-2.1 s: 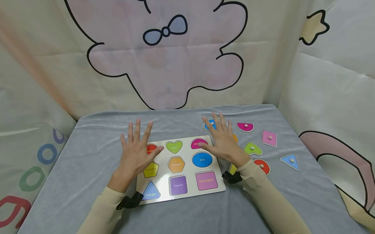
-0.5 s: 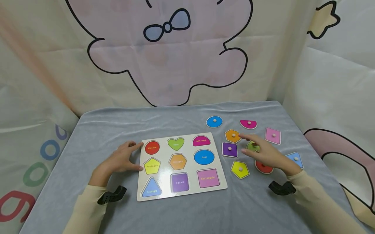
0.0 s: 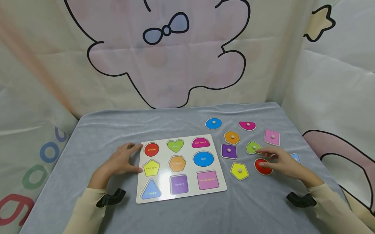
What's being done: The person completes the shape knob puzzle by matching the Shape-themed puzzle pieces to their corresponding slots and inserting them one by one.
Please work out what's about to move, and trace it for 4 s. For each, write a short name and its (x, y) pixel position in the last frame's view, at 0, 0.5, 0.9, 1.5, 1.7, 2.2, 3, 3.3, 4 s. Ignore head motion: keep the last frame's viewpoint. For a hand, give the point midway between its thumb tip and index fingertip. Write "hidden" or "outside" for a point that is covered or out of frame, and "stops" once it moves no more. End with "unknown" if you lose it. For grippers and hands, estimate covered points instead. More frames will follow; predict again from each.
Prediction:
red circle puzzle piece: (264, 167) (263, 167) (264, 167) (260, 160) (253, 156) (235, 152) (205, 148) (197, 147) (180, 146)
right hand: (261, 160) (267, 168) (269, 168) (266, 161) (259, 158) (239, 153) (209, 148) (201, 147) (183, 146)

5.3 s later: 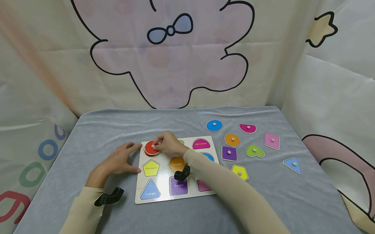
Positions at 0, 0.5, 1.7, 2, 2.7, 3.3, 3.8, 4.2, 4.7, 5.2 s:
right hand: (155, 148) (154, 149) (156, 146) (161, 145) (177, 146) (197, 147) (222, 146) (240, 143) (258, 147) (257, 152)

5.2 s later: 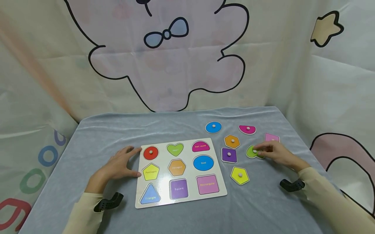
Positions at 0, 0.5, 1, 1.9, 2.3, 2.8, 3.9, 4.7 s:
green heart puzzle piece: (254, 152) (254, 152) (250, 150) (237, 144) (227, 143) (209, 141) (179, 147) (174, 149)
right hand: (259, 153) (258, 153) (255, 150) (242, 144) (230, 143) (213, 143) (184, 147) (178, 150)

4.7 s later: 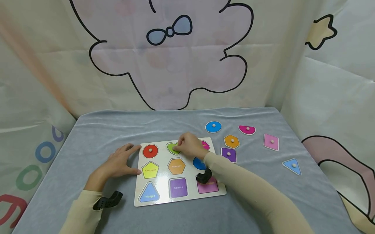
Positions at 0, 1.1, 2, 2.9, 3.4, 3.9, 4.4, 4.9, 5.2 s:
right hand: (178, 149) (177, 148) (188, 138) (214, 132) (230, 130) (240, 128) (251, 126) (252, 130) (252, 130)

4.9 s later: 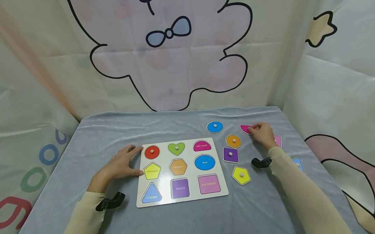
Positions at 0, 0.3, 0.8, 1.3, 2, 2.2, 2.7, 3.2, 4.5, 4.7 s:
magenta semicircle puzzle piece: (248, 129) (248, 129) (249, 128) (249, 128) (248, 127) (245, 127) (238, 129) (230, 132) (210, 139) (207, 140)
right hand: (254, 129) (254, 129) (254, 130) (255, 129) (253, 128) (250, 127) (243, 129) (235, 132) (214, 140) (211, 141)

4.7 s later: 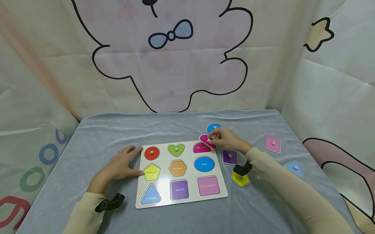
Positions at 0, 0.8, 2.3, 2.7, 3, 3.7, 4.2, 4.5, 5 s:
magenta semicircle puzzle piece: (207, 141) (203, 145) stops
right hand: (211, 142) (205, 147) (203, 149) (202, 148) (204, 146) (217, 146) (230, 157) (238, 166) (245, 178)

